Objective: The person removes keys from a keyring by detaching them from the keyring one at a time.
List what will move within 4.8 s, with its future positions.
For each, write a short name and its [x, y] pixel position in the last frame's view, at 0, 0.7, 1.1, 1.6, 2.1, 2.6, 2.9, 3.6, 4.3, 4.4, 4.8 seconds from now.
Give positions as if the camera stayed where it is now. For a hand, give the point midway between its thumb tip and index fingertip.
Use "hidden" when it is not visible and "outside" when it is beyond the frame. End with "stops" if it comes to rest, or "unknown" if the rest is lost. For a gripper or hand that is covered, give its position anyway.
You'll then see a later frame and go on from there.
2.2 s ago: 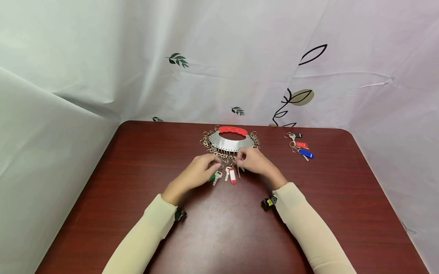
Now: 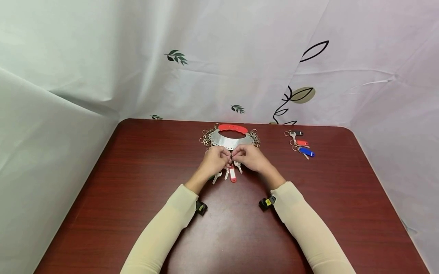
right hand: [230, 158] [229, 156] [229, 156] [228, 156] [229, 154] [230, 153] [231, 154] [234, 151] stops

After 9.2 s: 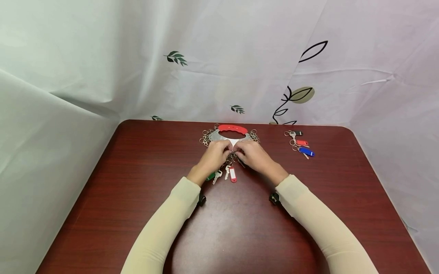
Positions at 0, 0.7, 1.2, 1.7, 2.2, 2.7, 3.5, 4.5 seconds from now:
key with black tag and white label: [241, 162] [242, 163] [244, 158] [261, 149] [287, 147] [298, 152] [300, 158] [299, 161]
left hand: [228, 152] [229, 153] [230, 154] [232, 157] [227, 158] [211, 160] [193, 162] [180, 168]
right hand: [232, 152] [235, 152] [240, 147] [261, 138] [290, 138] [299, 141] [298, 153] [289, 151]

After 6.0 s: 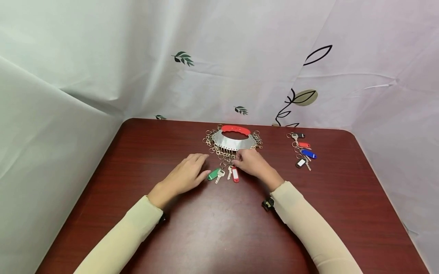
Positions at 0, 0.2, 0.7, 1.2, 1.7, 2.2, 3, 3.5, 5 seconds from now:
key with red tag and white label: [234, 174] [234, 174] [237, 174] [232, 171] [230, 170] [232, 167] stops
left hand: [205, 164] [208, 164] [214, 164] [222, 163] [223, 161] [223, 159] [225, 160] [226, 159] [227, 152]
right hand: [233, 163] [232, 164] [232, 164] [234, 159] [229, 159] [230, 156] stops

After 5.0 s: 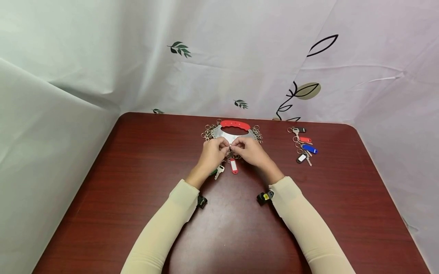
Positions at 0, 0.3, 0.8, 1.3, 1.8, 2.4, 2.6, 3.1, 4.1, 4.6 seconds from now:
key with red tag and white label: [233, 164] [233, 164] [233, 165] [234, 166] [234, 166] [238, 165] [240, 165] [252, 157] [287, 154] [304, 153]
left hand: [226, 148] [224, 148] [224, 150] [225, 153] [224, 155] [225, 157] [225, 157] [222, 159] [207, 161] [196, 163]
right hand: [229, 149] [229, 149] [229, 150] [229, 154] [230, 157] [237, 156] [240, 154] [253, 148] [295, 137] [303, 142]

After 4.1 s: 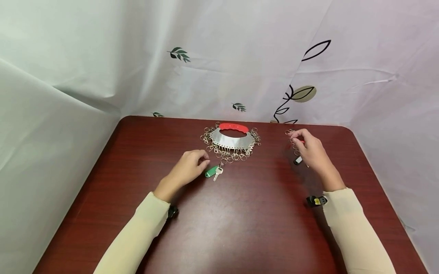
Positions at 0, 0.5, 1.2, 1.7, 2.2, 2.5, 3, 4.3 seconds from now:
key with red tag and white label: [283, 155] [301, 153] [308, 165] hidden hidden hidden [312, 167] [312, 167]
left hand: [206, 162] [195, 165] [189, 168] [189, 174] [191, 173] [189, 172] [192, 169] [216, 160]
right hand: [292, 139] [299, 143] [306, 164] [305, 165] [293, 158] [276, 153] [252, 152] [224, 159]

